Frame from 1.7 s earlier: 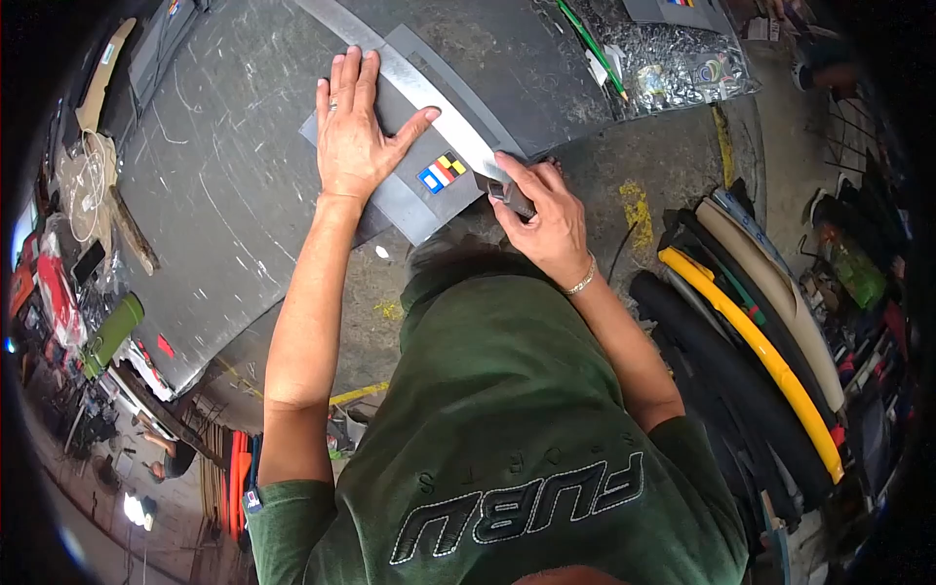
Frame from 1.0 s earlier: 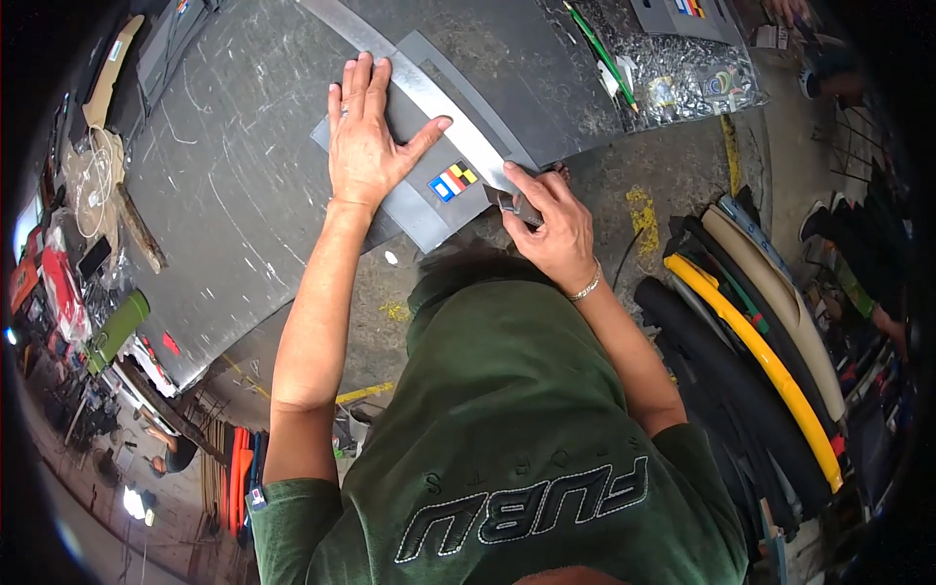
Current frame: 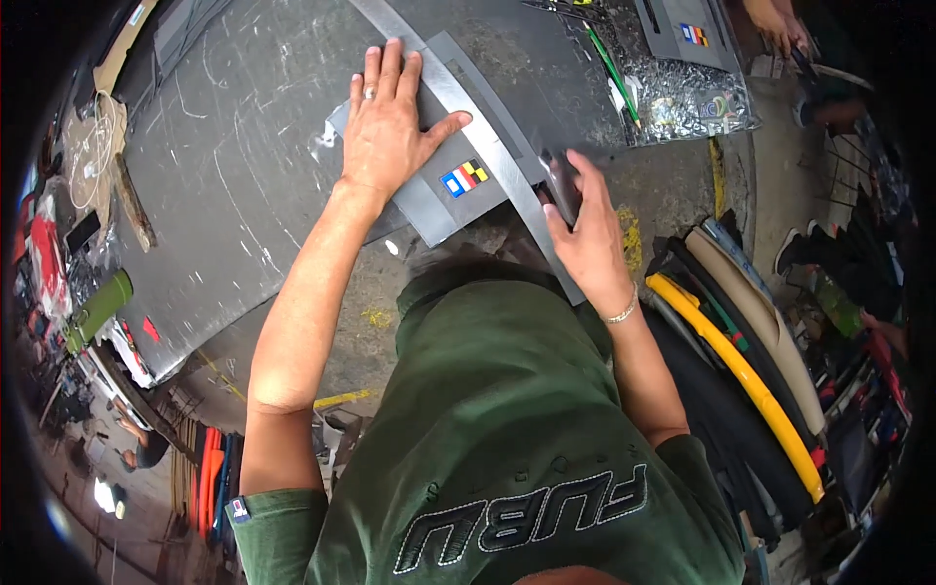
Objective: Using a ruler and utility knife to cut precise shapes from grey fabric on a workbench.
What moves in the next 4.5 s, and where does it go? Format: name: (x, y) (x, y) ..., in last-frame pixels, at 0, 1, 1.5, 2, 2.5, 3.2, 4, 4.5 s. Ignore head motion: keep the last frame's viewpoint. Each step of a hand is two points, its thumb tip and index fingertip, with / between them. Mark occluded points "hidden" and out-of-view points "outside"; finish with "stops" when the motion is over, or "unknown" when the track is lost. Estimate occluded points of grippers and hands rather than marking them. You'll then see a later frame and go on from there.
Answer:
grey fabric panel with flag patch: (436, 143) (440, 147) (439, 144) (426, 144) (385, 178) (391, 142) (393, 148) (391, 151)
long metal ruler: (475, 130) (478, 141) (483, 142) (481, 64) (473, 40) (539, 147) stops
utility knife: (560, 184) (473, 88) (513, 135) (601, 185) (578, 123) (494, 138) stops
left hand: (472, 118)/(418, 52) (471, 108)/(429, 50) (476, 112)/(432, 48) (402, 111)/(369, 78) (347, 111)/(351, 102) (451, 125)/(457, 94) (450, 118)/(455, 99) (449, 116)/(456, 97)
right hand: (551, 195)/(570, 148) (500, 129)/(478, 80) (523, 155)/(532, 113) (588, 177)/(605, 187) (555, 127)/(571, 122) (517, 152)/(502, 126) (513, 150)/(495, 125) (516, 150)/(494, 126)

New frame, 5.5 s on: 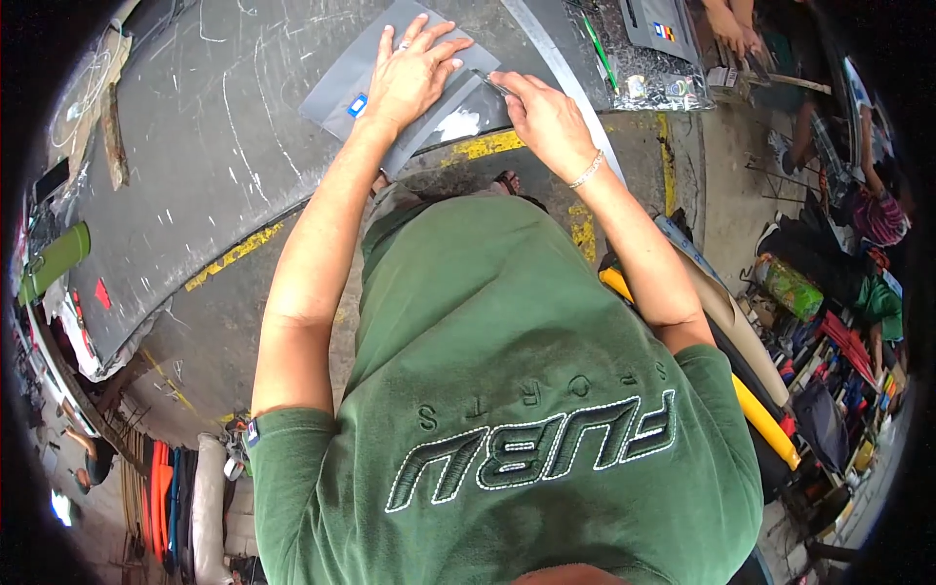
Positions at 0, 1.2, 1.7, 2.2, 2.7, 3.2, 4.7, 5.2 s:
grey fabric panel with flag patch: (398, 86) (490, 95) (496, 99) (497, 97) (496, 100) (496, 98) (351, 81) (343, 82)
long metal ruler: (560, 67) (560, 67) (560, 67) (560, 67) (560, 67) (560, 67) (534, 31) (544, 48)
utility knife: (494, 86) (457, 97) (450, 103) (449, 106) (448, 104) (448, 104) (580, 98) (634, 102)
left hand: (460, 60)/(476, 42) (406, 79)/(374, 54) (415, 84)/(404, 73) (417, 84)/(407, 77) (418, 84)/(406, 76) (420, 83)/(403, 69) (308, 23)/outside (298, 116)/(265, 92)
right hand: (517, 99)/(503, 78) (462, 114)/(462, 81) (460, 120)/(453, 88) (460, 120)/(451, 89) (459, 121)/(447, 89) (461, 123)/(447, 92) (567, 103)/(589, 83) (619, 103)/(627, 111)

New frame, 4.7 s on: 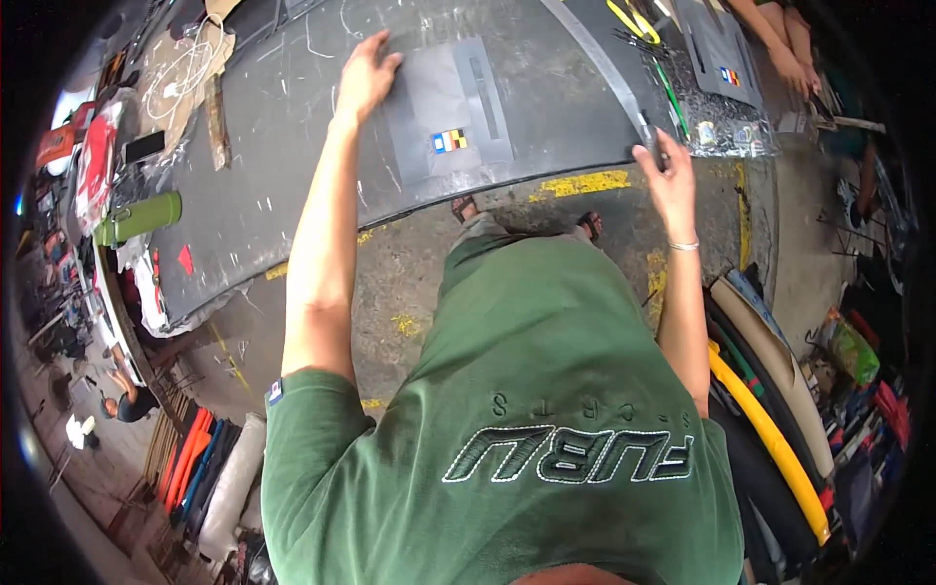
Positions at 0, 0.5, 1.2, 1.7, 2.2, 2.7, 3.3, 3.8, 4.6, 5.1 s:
grey fabric panel with flag patch: (448, 111) (441, 112) (440, 110) (457, 106) (474, 102) (490, 109) (496, 102) (493, 99) (506, 121) (531, 132)
long metal ruler: (611, 76) (621, 93) (619, 93) (617, 88) (625, 91) (627, 98) (627, 102) (627, 114) stops
utility knife: (654, 143) (703, 149) (693, 186) (691, 190) (682, 193) (684, 193) (687, 195) (690, 192) (694, 182) (665, 176)
left hand: (408, 54)/(391, 28) (399, 137)/(369, 111) (418, 131)/(391, 106) unknown
right hand: (642, 148)/(661, 128) (689, 149)/(697, 157) (683, 180)/(686, 194) (683, 182)/(681, 194) (676, 185)/(676, 187) (676, 185)/(674, 190) (678, 185)/(677, 194) (681, 189)/(682, 195) (683, 174)/(687, 187) (659, 172)/(665, 186)

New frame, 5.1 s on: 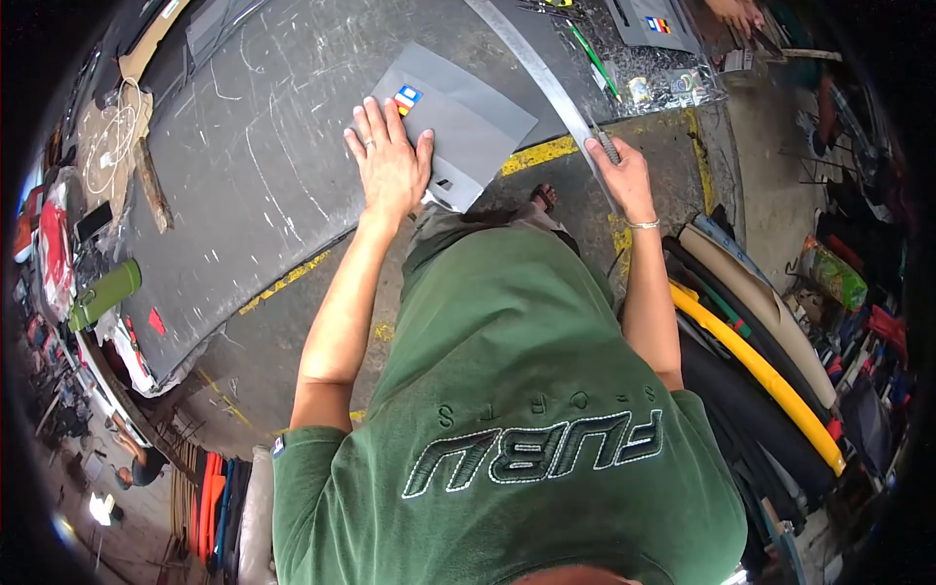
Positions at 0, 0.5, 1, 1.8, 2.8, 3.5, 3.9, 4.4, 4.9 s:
grey fabric panel with flag patch: (450, 127) (441, 108) (436, 112) (431, 116) (436, 117) stops
long metal ruler: (553, 88) (515, 111) (485, 112) stops
utility knife: (604, 142) (572, 184) (545, 185) (537, 155) (544, 142) (545, 146) stops
left hand: (428, 130)/(392, 99) (433, 96)/(400, 62) (449, 76)/(426, 40) (468, 93)/(436, 46) (471, 95)/(438, 45) stops
right hand: (596, 140)/(606, 152) (560, 176)/(568, 181) (534, 183)/(553, 192) (521, 158)/(528, 162) stops

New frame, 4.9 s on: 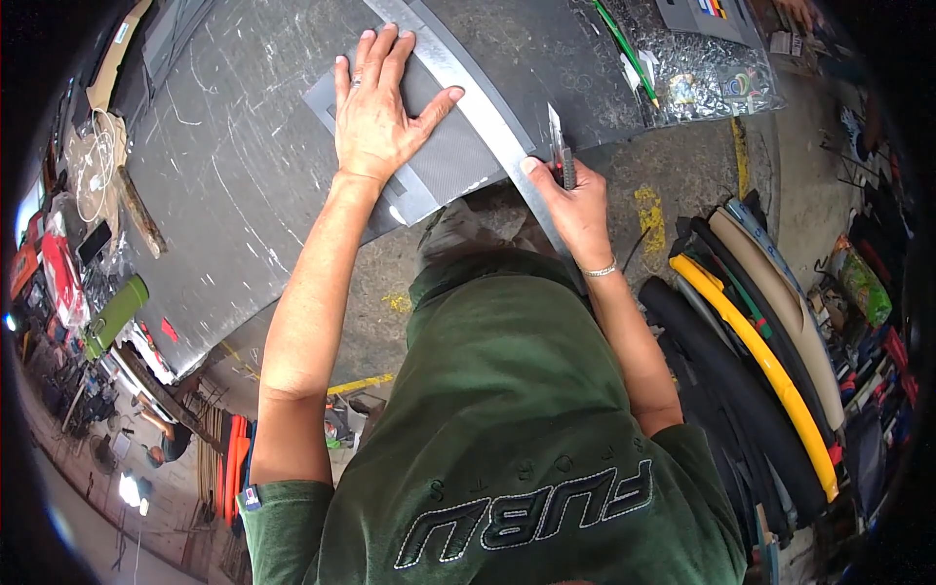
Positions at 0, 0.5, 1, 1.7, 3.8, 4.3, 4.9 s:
long metal ruler: (484, 113) (483, 112) (492, 120) (487, 112) (458, 86) (459, 84) (466, 92)
utility knife: (563, 154) (561, 148) (556, 139) (555, 134) (539, 132) (542, 134) (547, 133)
left hand: (465, 97)/(416, 36) (463, 91)/(415, 34) (443, 88)/(425, 46) unknown
right hand: (530, 164)/(538, 171) (531, 160)/(540, 169) (529, 151)/(538, 160) (531, 148)/(538, 155) stops

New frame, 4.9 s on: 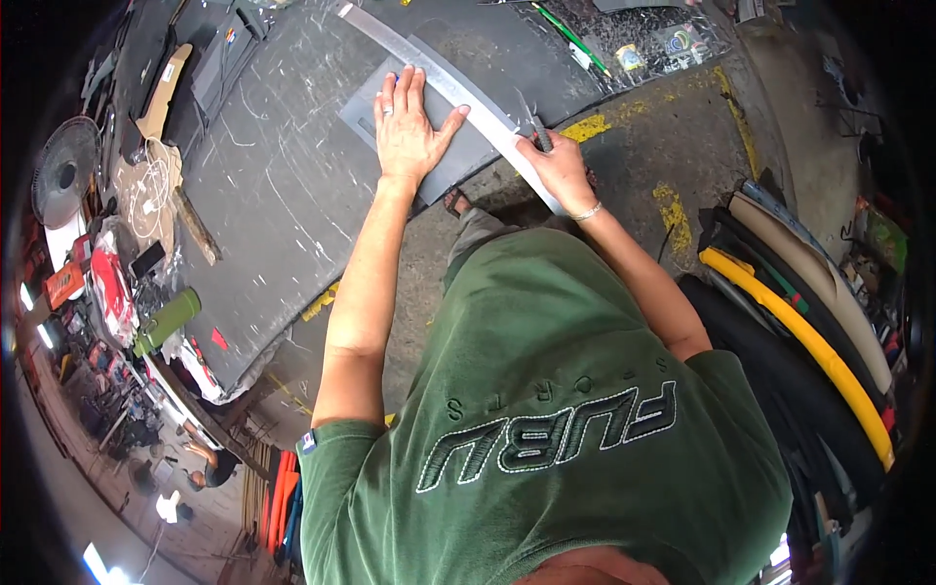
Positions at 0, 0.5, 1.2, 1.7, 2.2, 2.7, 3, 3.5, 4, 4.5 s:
grey fabric panel with flag patch: (429, 120) (428, 121) (428, 123) (427, 121) (428, 127) (426, 126) (426, 115) (409, 133) (426, 121) (431, 122)
long metal ruler: (465, 102) (468, 103) (470, 105) (473, 104) (494, 128) (496, 136) (496, 127) (480, 136) (495, 132) (498, 131)
utility knife: (538, 127) (539, 127) (538, 127) (541, 125) (576, 120) (619, 126) (619, 136) (561, 141) (538, 118) (555, 129)
right hand: (520, 141)/(532, 147) (519, 141)/(530, 144) (520, 141)/(530, 144) (520, 141)/(531, 145) (554, 118)/(553, 135) (604, 126)/(612, 140) (605, 138)/(613, 150) (545, 153)/(548, 155) (525, 138)/(528, 144) (541, 139)/(555, 130)

